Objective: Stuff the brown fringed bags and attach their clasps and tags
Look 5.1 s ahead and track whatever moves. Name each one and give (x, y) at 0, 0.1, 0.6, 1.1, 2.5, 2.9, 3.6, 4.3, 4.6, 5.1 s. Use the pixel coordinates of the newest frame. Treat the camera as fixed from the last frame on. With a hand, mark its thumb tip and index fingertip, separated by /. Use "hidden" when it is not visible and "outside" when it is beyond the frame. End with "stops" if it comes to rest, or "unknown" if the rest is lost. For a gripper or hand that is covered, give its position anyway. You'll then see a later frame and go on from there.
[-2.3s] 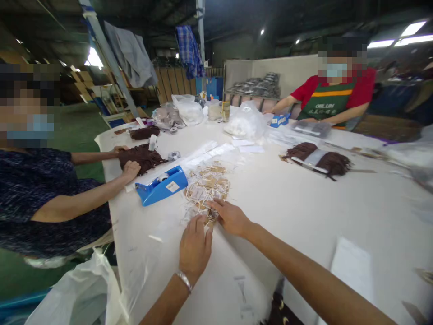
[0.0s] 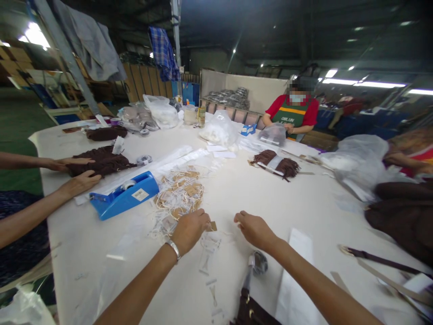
brown paper hang tag with white string: (208, 225) (211, 226) (212, 225) (215, 246) (298, 286) hidden hidden hidden (285, 276) (285, 275)
coiled bag strap wrapped in plastic: (258, 263) (258, 263) (258, 263) (258, 263) (258, 263) (258, 263) (258, 263) (258, 264) (247, 252) (223, 256)
right hand: (241, 226)/(235, 224) (234, 226)/(227, 217) (222, 226)/(221, 230) (244, 236)/(245, 239) (327, 284)/(290, 254) (293, 270)/(284, 269) (278, 281)/(276, 286) (275, 293)/(274, 296) (270, 296)/(269, 301) (263, 292)/(262, 297)

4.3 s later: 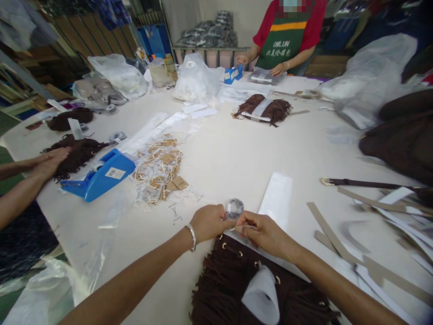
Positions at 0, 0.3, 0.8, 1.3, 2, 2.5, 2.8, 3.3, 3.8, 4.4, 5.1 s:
brown paper hang tag with white string: hidden (251, 214) (253, 213) (251, 213) (250, 216) (246, 211) (245, 218) (244, 218) (240, 216) hidden hidden
coiled bag strap wrapped in plastic: (234, 209) (223, 202) (199, 209) (198, 209) (218, 203) stops
left hand: (232, 222)/(224, 222) (222, 216)/(219, 220) (211, 218)/(211, 222) (211, 218)/(211, 222) (206, 227)/(208, 224) (210, 230)/(210, 239) (208, 235)/(210, 241) (207, 236)/(210, 238) (197, 228)/(197, 235) (214, 227)/(215, 228) (212, 226)/(214, 232)
right hand: (240, 229)/(240, 231) (235, 232)/(235, 235) (231, 230)/(229, 234) (229, 230)/(226, 233) (229, 233)/(221, 233) (226, 228)/(217, 222) (219, 236)/(210, 231) (218, 237)/(211, 232) (220, 232)/(213, 232) (215, 219)/(217, 224) (216, 224)/(216, 226)

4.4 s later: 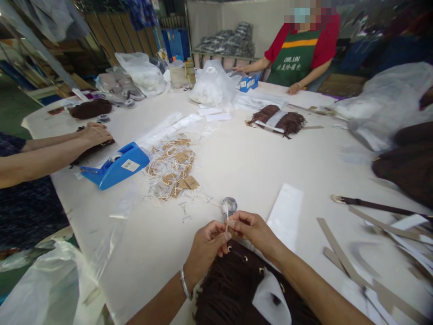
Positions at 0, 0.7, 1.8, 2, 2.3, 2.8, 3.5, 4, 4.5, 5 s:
brown paper hang tag with white string: hidden hidden hidden (235, 234) (238, 234) (238, 238) (233, 232) (223, 227) (227, 233) (204, 225)
left hand: (228, 230)/(227, 231) (226, 229)/(226, 235) (221, 227)/(223, 234) (220, 233)/(225, 240) (224, 241)/(232, 237) (228, 236)/(227, 220) (233, 235)/(231, 209) (231, 230)/(232, 220) (229, 235)/(224, 243) (230, 241)/(236, 244)
right hand: (230, 223)/(231, 228) (230, 228)/(228, 230) (236, 229)/(233, 232) (241, 230)/(237, 231) (249, 238)/(238, 226) (248, 244)/(247, 242) (238, 234)/(234, 230) (236, 226)/(235, 227) (238, 222)/(238, 228) (243, 218)/(244, 225)

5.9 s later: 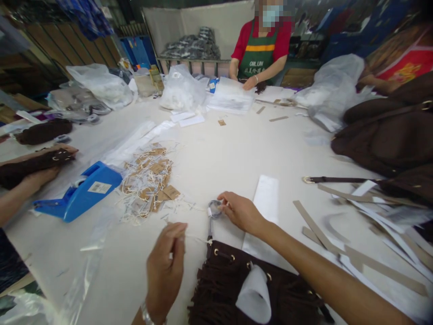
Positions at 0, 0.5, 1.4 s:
coiled bag strap wrapped in plastic: (215, 209) (232, 219) (235, 246)
left hand: (181, 239)/(181, 224) (220, 247)/(224, 253) (224, 244)/(225, 251)
right hand: (222, 210)/(218, 204) (234, 216)/(229, 211) (245, 259)/(236, 252)

